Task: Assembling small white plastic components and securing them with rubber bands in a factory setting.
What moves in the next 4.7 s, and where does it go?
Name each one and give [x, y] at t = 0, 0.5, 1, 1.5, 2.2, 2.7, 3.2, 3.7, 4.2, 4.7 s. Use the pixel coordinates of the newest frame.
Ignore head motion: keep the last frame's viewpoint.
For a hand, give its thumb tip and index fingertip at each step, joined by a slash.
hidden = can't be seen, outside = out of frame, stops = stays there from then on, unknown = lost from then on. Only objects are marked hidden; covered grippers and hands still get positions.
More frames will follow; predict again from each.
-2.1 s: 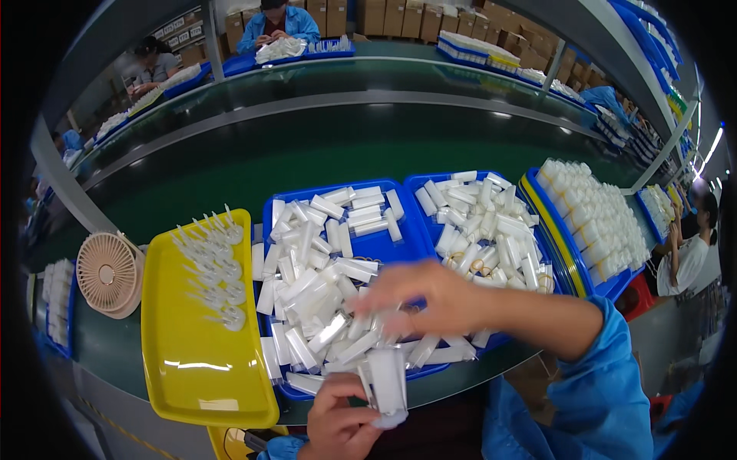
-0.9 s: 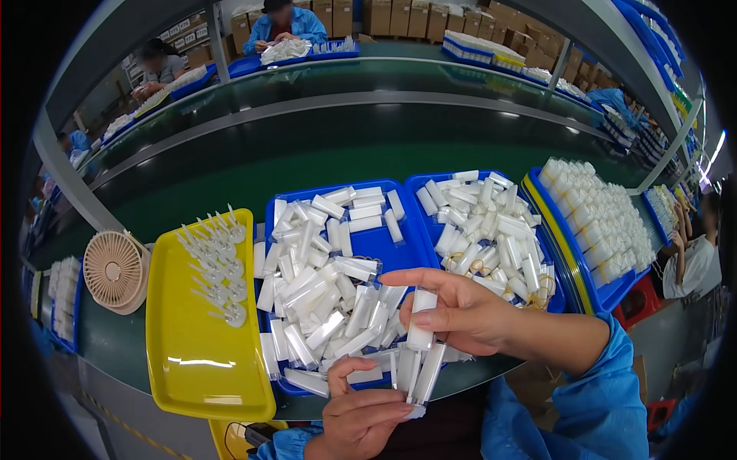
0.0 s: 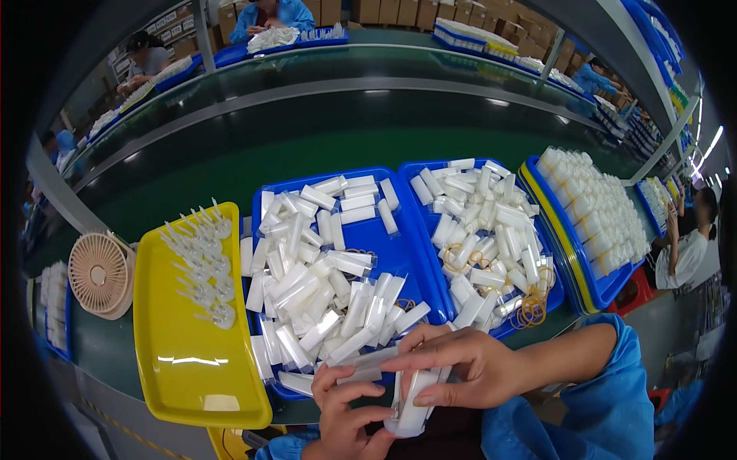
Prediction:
white pronged base with tubes: [411, 402] [368, 379] [401, 380] [425, 394] [427, 394] [431, 405] [436, 403] [426, 432] [419, 425] [406, 423]
white plastic tube: hidden [335, 260] [402, 278] [418, 326] [435, 343] [451, 360] [443, 397] hidden hidden hidden
left hand: [406, 421]/[387, 413] [380, 411]/[364, 405] [411, 416]/[403, 414] [430, 431]/[421, 422] [429, 432]/[423, 425] [431, 439]/[432, 440] [438, 429]/[409, 414] outside/[468, 404] [448, 445]/[440, 432] [442, 444]/[436, 425]
right hand: [420, 404]/[383, 365] [351, 273]/[341, 251] [396, 283]/[375, 247] [411, 314]/[379, 293] [429, 342]/[411, 325] [446, 358]/[434, 347] [435, 404]/[411, 380] outside [502, 316]/[503, 299] [525, 297]/[525, 292]

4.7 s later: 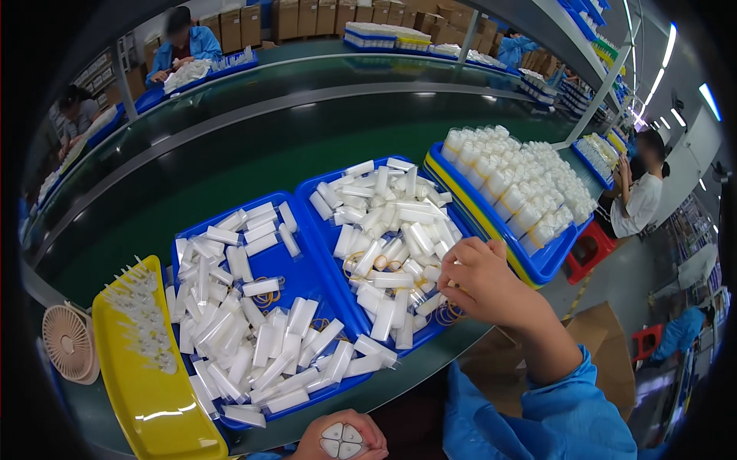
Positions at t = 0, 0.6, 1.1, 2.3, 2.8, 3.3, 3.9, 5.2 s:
white pronged base with tubes: [342, 440] [341, 436] [310, 430] [367, 426] [606, 223] [574, 210] hidden hidden
yellow rubber band: hidden hidden [356, 401] hidden [607, 223] hidden hidden hidden
left hand: [386, 456]/[372, 440] [385, 449]/[369, 435] [361, 454]/[342, 436] [372, 429]/[356, 401] outside [136, 395]/[126, 378] [139, 357]/[135, 336] [139, 348]/[132, 338]
right hand: [451, 292]/[448, 288] [440, 278]/[439, 273] [378, 388]/[375, 385] [371, 445]/[364, 428] [610, 229]/[630, 214] [569, 204]/[571, 199] [509, 217]/[508, 197] [363, 267]/[363, 245]

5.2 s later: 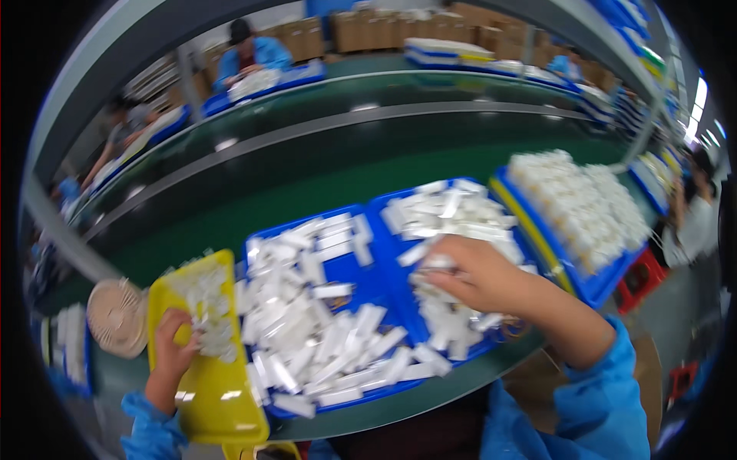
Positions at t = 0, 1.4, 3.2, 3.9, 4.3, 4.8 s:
white pronged base: [198, 336] [393, 405] [359, 413] [359, 411] [381, 408] [391, 415]
white plastic tube: [435, 264] [430, 332] [372, 394] [369, 388] [397, 389] [408, 406]
white plastic tube: [334, 291] [334, 291] [334, 291] [353, 285] [384, 344] [398, 368]
left hand: [194, 335]/[189, 325] [397, 419]/[390, 408] [367, 430]/[350, 420] [367, 421]/[360, 416] [386, 420]/[387, 418] [391, 436]/[398, 434]
right hand: [429, 281]/[430, 262] [437, 321]/[427, 280] [350, 327]/[337, 312] [365, 285]/[352, 275] [378, 324]/[355, 317] [400, 367]/[398, 359]

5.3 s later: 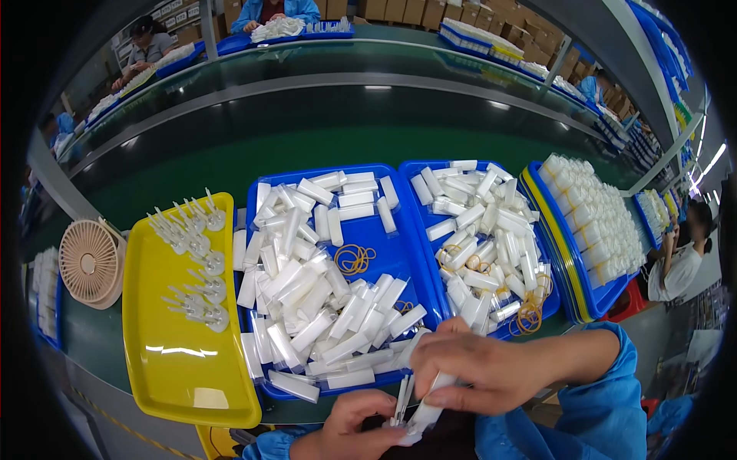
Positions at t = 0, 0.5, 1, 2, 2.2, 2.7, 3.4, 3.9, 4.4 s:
white pronged base: [403, 426] [369, 409] [384, 411] [415, 413] [417, 430] [387, 418] [389, 411] [408, 410] [409, 412]
white plastic tube: [407, 384] [385, 372] [399, 376] hidden hidden hidden hidden hidden hidden
white plastic tube: [386, 215] [389, 209] [388, 235] [431, 369] [426, 404] [392, 395] hidden hidden hidden
white plastic tube: [356, 212] [356, 212] [356, 212] [356, 212] [356, 212] [356, 212] [390, 258] [420, 334] [436, 352]
left hand: [402, 433]/[403, 425] [379, 417]/[362, 410] [391, 423]/[381, 410] [420, 433]/[416, 427] [422, 438]/[401, 428] [396, 428]/[376, 420] [400, 422]/[396, 419] [416, 424]/[414, 417] [414, 425]/[416, 422]
right hand: [431, 402]/[423, 395] [396, 222]/[386, 217] [376, 257]/[366, 222] [427, 365]/[424, 354] [421, 398]/[416, 388] [390, 365]/[364, 347] [394, 254]/[381, 244] [415, 309]/[381, 292] [433, 346]/[403, 314]

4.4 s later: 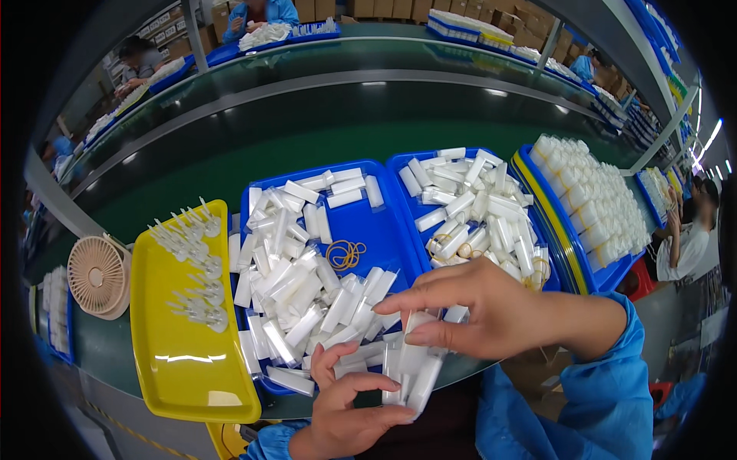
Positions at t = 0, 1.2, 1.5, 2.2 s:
white pronged base: [402, 405] [356, 403] [350, 394] [373, 405]
yellow rubber band: hidden [348, 252] [356, 238] [444, 324]
left hand: [407, 417]/[408, 414] [396, 424]/[381, 402] [393, 424]/[383, 380] [407, 411]/[351, 343]
right hand: [417, 337]/[385, 305] [346, 246]/[351, 241] [360, 233]/[366, 227] [502, 313]/[476, 365]

